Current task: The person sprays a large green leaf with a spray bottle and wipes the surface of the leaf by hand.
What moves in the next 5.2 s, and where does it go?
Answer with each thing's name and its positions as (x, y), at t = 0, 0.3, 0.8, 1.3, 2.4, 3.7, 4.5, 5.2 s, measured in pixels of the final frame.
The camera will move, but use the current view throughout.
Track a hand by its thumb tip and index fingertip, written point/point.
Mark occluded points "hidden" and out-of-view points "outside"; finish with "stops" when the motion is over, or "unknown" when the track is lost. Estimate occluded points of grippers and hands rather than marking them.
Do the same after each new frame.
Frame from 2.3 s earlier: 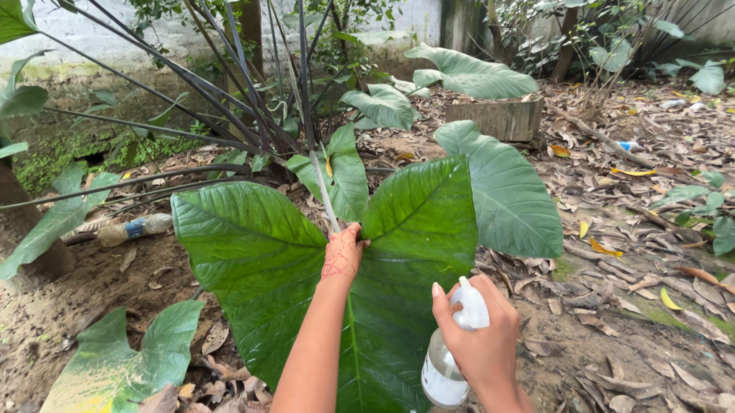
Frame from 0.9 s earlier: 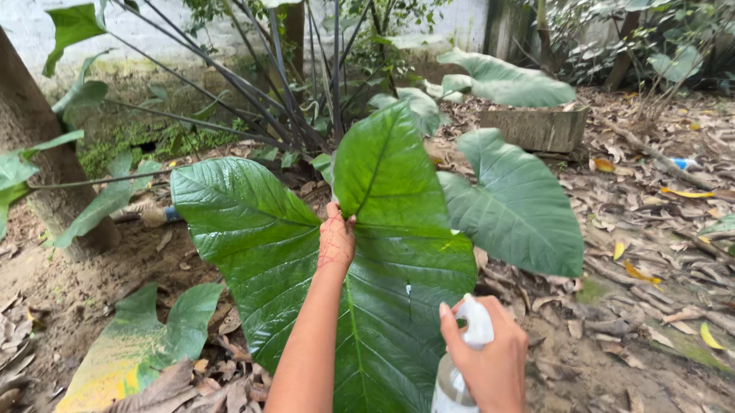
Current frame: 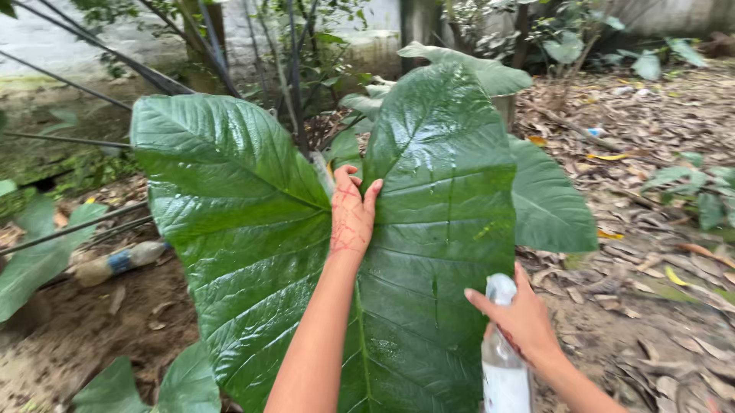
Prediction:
clear spray bottle with white trigger: (503, 353) (496, 355) (505, 334) (512, 335) (474, 346) (469, 354) (469, 348) (477, 334)
large glossy green elephant ear leaf: (354, 247) (348, 247) (355, 225) (347, 245) (357, 239) (362, 218) (355, 197) (355, 187)
left hand: (379, 183)/(355, 171) (371, 203)/(343, 191) (401, 273)/(380, 238) (402, 291)/(384, 257) (408, 295)/(391, 261) (415, 287)/(401, 250) (416, 278)/(401, 242) (425, 280)/(407, 242)
right hand: (470, 296)/(515, 263) (469, 304)/(480, 303) (476, 275)/(493, 275) (484, 268)/(529, 234) (442, 292)/(463, 295) (433, 307)/(454, 307) (441, 297)/(457, 300) (452, 282)/(470, 284)

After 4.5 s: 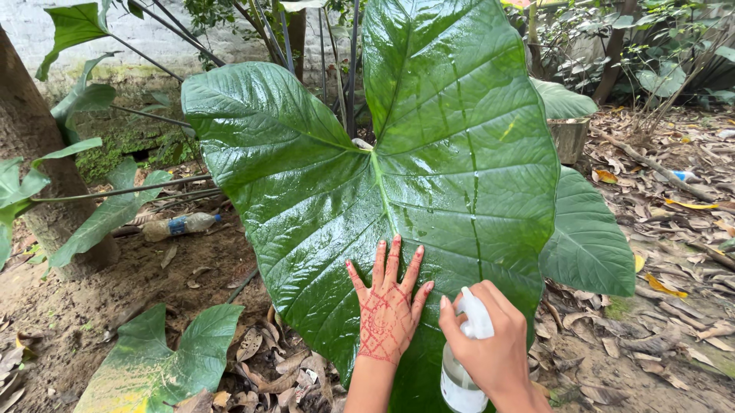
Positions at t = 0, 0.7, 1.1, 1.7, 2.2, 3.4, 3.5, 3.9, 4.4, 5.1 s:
clear spray bottle with white trigger: (465, 358) (476, 346) (488, 336) (521, 330) (530, 343) (469, 290) (464, 287) (442, 290) (438, 276) (460, 287)
large glossy green elephant ear leaf: (384, 195) (385, 185) (387, 191) (388, 191) (391, 197) (390, 192) (390, 193) (379, 192) (398, 198) (424, 204)
left hand: (431, 284)/(421, 245) (439, 287)/(426, 246) (432, 288)/(426, 253) (434, 291)/(429, 255) (438, 291)/(431, 256) (476, 332)/(450, 280) (486, 336)/(455, 279) (462, 321)/(438, 288) (455, 303)/(427, 272) (482, 277)/(461, 263)
right hand: (446, 302)/(462, 308) (460, 289)/(478, 295) (479, 282)/(496, 292) (516, 272)/(535, 287) (520, 280)/(541, 296) (455, 218)/(473, 232) (448, 214)/(470, 231) (528, 228)/(528, 201) (505, 268)/(516, 263) (551, 302)/(572, 298)

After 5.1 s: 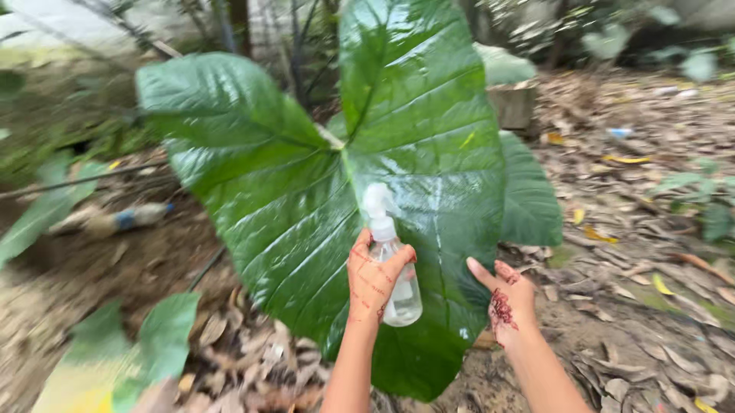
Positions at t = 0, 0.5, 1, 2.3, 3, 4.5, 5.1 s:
clear spray bottle with white trigger: (393, 266) (414, 325) (411, 366) (424, 344) (414, 334) (392, 321) (385, 320)
large glossy green elephant ear leaf: (356, 193) (366, 216) (351, 216) (354, 220) stops
left hand: (411, 254)/(392, 244) (430, 286)/(423, 262) (436, 307)/(426, 300) (447, 281)/(426, 265) (417, 271)/(406, 273) (385, 257)/(372, 264) (388, 257)/(370, 262)
right hand: (473, 266)/(491, 259) (481, 287)/(481, 284) (474, 274)/(480, 272) (474, 290)/(480, 291) (475, 293)/(487, 296) (472, 301)/(481, 304) (472, 299)/(481, 299)

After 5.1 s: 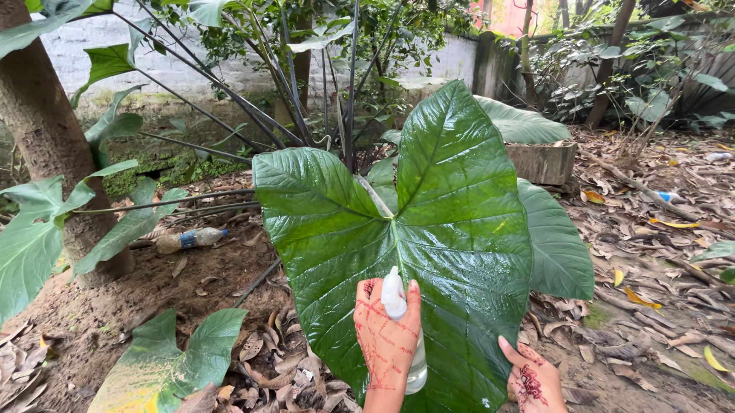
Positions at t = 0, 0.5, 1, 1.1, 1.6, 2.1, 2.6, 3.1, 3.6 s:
clear spray bottle with white trigger: (405, 337) (417, 342) (421, 346) (421, 350) (427, 375) (434, 387) (438, 397) (432, 408) outside
left hand: (414, 284)/(401, 287) (431, 289)/(417, 287) (436, 292)/(420, 298) (439, 294)/(423, 300) (455, 321)/(439, 318) (468, 345)/(449, 339) (474, 362)/(464, 348) (471, 386)/(457, 375) (463, 399)/(453, 378)
right hand: (503, 346)/(513, 349) (502, 343)/(515, 346) (502, 342)/(510, 348) (504, 341)/(516, 349) (511, 336)/(521, 342) (519, 333)/(528, 336) (521, 328)/(530, 331) stops

